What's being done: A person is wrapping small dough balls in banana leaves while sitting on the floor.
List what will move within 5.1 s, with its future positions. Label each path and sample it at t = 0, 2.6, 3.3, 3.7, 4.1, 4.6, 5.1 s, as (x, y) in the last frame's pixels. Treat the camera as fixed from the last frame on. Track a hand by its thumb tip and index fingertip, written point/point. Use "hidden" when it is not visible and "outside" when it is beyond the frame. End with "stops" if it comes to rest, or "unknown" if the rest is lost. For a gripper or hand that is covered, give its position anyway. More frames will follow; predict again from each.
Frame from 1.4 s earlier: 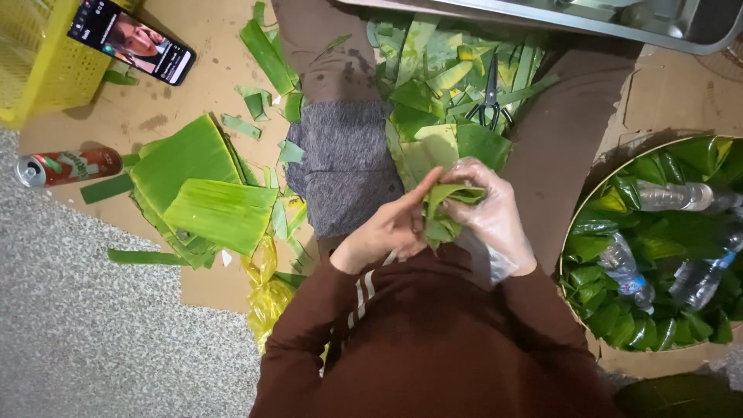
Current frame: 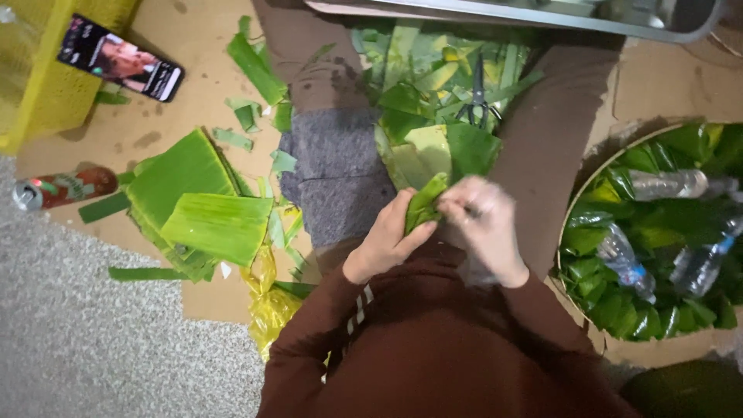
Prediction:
light green banana leaf wrapper: (217, 226) (263, 199) (224, 216) (206, 202) (312, 158) (339, 160) (312, 210)
yellow-green banana leaf piece: (423, 153) (423, 153) (423, 153) (425, 159) (448, 96) (402, 81) (353, 156)
dark green banana leaf piece: (471, 151) (471, 151) (468, 40) (449, 46) stops
left hand: (435, 225)/(427, 208) (265, 209)/(236, 178) (211, 227)/(167, 234) (220, 213)/(184, 212) (357, 180)/(325, 141) (346, 169)/(338, 158) (310, 200)/(301, 197)
right hand: (434, 210)/(441, 198) (625, 167)/(616, 159) (467, 99)/(479, 87) (440, 131)/(442, 125) (494, 99)/(504, 80) (460, 127)/(455, 118) (371, 212)/(357, 206)

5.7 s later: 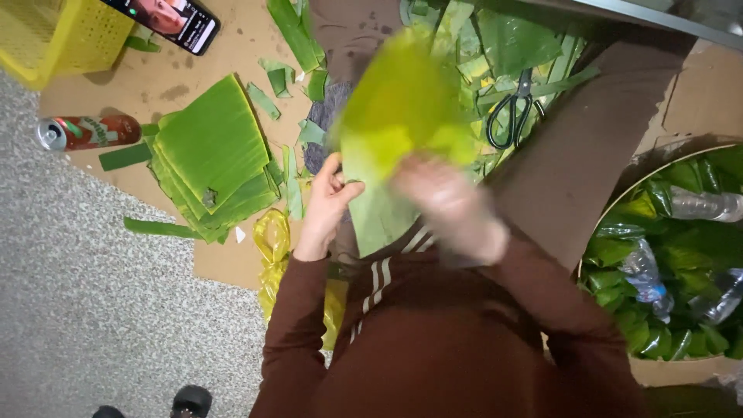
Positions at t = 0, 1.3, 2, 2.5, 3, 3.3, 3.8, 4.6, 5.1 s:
light green banana leaf wrapper: (377, 203) (395, 192) (408, 170) (468, 140) (485, 112) (473, 160) (442, 180) (461, 209) (485, 221)
yellow-green banana leaf piece: (401, 104) (396, 174) (364, 123) (425, 90) (439, 79) (431, 119) (418, 183) hidden hidden
dark green dough ball: hidden hidden outside outside (489, 15) (450, 131) hidden hidden hidden
left hand: (362, 186)/(351, 155) (394, 199)/(392, 153) (373, 133)/(383, 101) (413, 113)/(420, 94) (426, 110)/(430, 87) (428, 154)/(428, 125) (445, 195)/(465, 190) (457, 224)/(462, 173) (470, 236)/(482, 181)
right hand: (416, 176)/(401, 157) (407, 180)/(402, 180) outside outside (510, 12)/outside (519, 120)/(519, 78) (478, 197)/(495, 198) (464, 220)/(477, 195) (464, 222)/(485, 198)

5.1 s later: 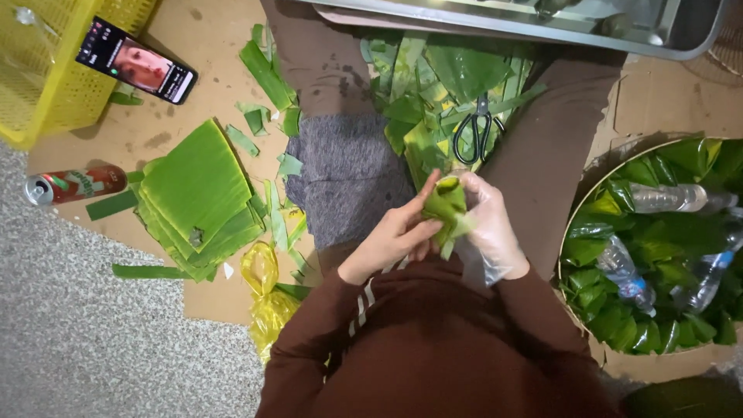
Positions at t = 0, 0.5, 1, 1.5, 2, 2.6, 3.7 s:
light green banana leaf wrapper: (446, 209) (440, 215) (431, 190) (449, 209) (451, 224) (732, 284) hidden
left hand: (433, 224)/(438, 173) (437, 227)/(447, 194) (430, 202)/(434, 177) (444, 225)/(449, 196) (439, 217)/(449, 207) (504, 252)/(510, 229) (476, 241)/(482, 225)
right hand: (427, 212)/(443, 188) (459, 194)/(446, 195) (429, 229)/(431, 218) (432, 213)/(439, 198) (451, 241)/(467, 218) (717, 290)/outside (638, 253)/(649, 248)

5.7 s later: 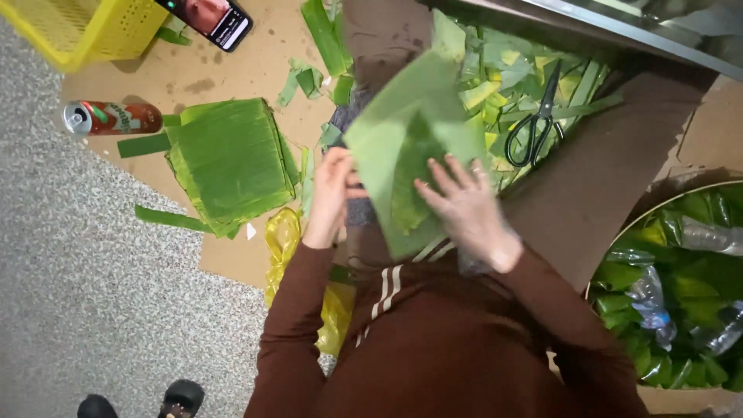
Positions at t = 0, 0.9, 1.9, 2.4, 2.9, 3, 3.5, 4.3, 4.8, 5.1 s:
dark green banana leaf piece: (416, 168) (410, 172) (395, 203) (401, 192) (424, 131) (406, 117) (469, 74) hidden hidden hidden
green banana leaf wrapper: (406, 145) (400, 157) (391, 201) (412, 222) (436, 146) (406, 124) (476, 88) (472, 155) (429, 189) (457, 196)
pale square banana leaf sheet: (424, 75) (403, 76) (400, 131) stops
dark green dough ball: outside outside outside outside outside outside outside (476, 114) (438, 180) hidden
left hand: (352, 156)/(359, 159) (373, 166)/(373, 162) (384, 164)/(388, 151) (421, 207)/(423, 191) (401, 138)/(416, 100) (393, 130)/(399, 97) (440, 109)/(447, 96) (447, 165)/(454, 162) (444, 191)/(442, 172) (450, 221)/(453, 168)
right hand: (457, 194)/(416, 181) (440, 196)/(405, 180) (412, 197)/(392, 177) (419, 175)/(407, 118) outside outside outside (475, 183)/(491, 171) (450, 206)/(461, 181) (449, 201)/(465, 173)

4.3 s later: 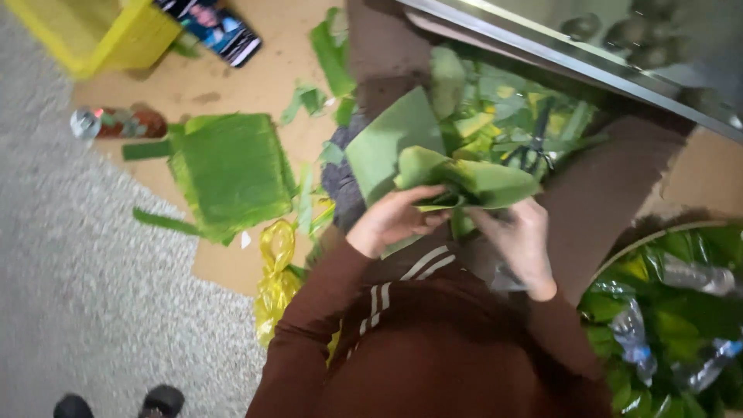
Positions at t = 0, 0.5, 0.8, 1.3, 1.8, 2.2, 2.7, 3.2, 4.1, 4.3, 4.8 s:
green banana leaf wrapper: (462, 182) (423, 212) (449, 219) (464, 232) (455, 237) (449, 219) (475, 248) (499, 270) hidden hidden hidden
dark green dough ball: (467, 145) (430, 204) hidden hidden hidden hidden hidden hidden hidden hidden hidden
left hand: (439, 191)/(446, 188) (436, 215)/(435, 197) (442, 243)/(444, 194) (442, 241)/(458, 198) (451, 241)/(467, 213) (441, 225)/(449, 204) (472, 254)/(470, 243) (496, 254)/(504, 251) (507, 268)/(518, 251) (507, 265)/(519, 250) (499, 261)/(510, 247)
right hand: (465, 208)/(480, 198) (442, 230)/(452, 207) (440, 225)/(456, 199) (455, 238)/(465, 221) (483, 215)/(472, 223) (443, 265)/(447, 241) (459, 244)/(473, 234) (502, 292)/(521, 271) (658, 339)/(688, 328) (661, 341)/(686, 331) (645, 339)/(672, 337)

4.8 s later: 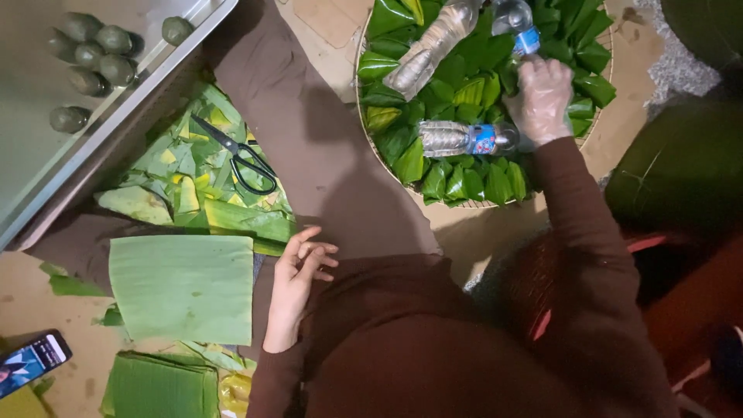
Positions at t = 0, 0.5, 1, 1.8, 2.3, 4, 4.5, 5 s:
green banana leaf wrapper: hidden (477, 106) (384, 242) (344, 210) (375, 141) (385, 131) hidden hidden
round woven tray of leaf parcels: (482, 86) (482, 86) (482, 86) (482, 86) (482, 86) (492, 69) (470, 61) (447, 52)
left hand: (319, 253)/(318, 229) (354, 246)/(346, 206) (385, 256)/(384, 224) (352, 225)/(343, 194) (376, 155)/(372, 130) (374, 167)/(353, 124) (202, 269)/(142, 269) (161, 325)/(126, 334)
right hand: (517, 92)/(521, 70) (500, 109)/(496, 99) (406, 234)/(398, 200) (400, 163)/(396, 136) (396, 163)/(397, 159) (609, 48)/(624, 17) unknown

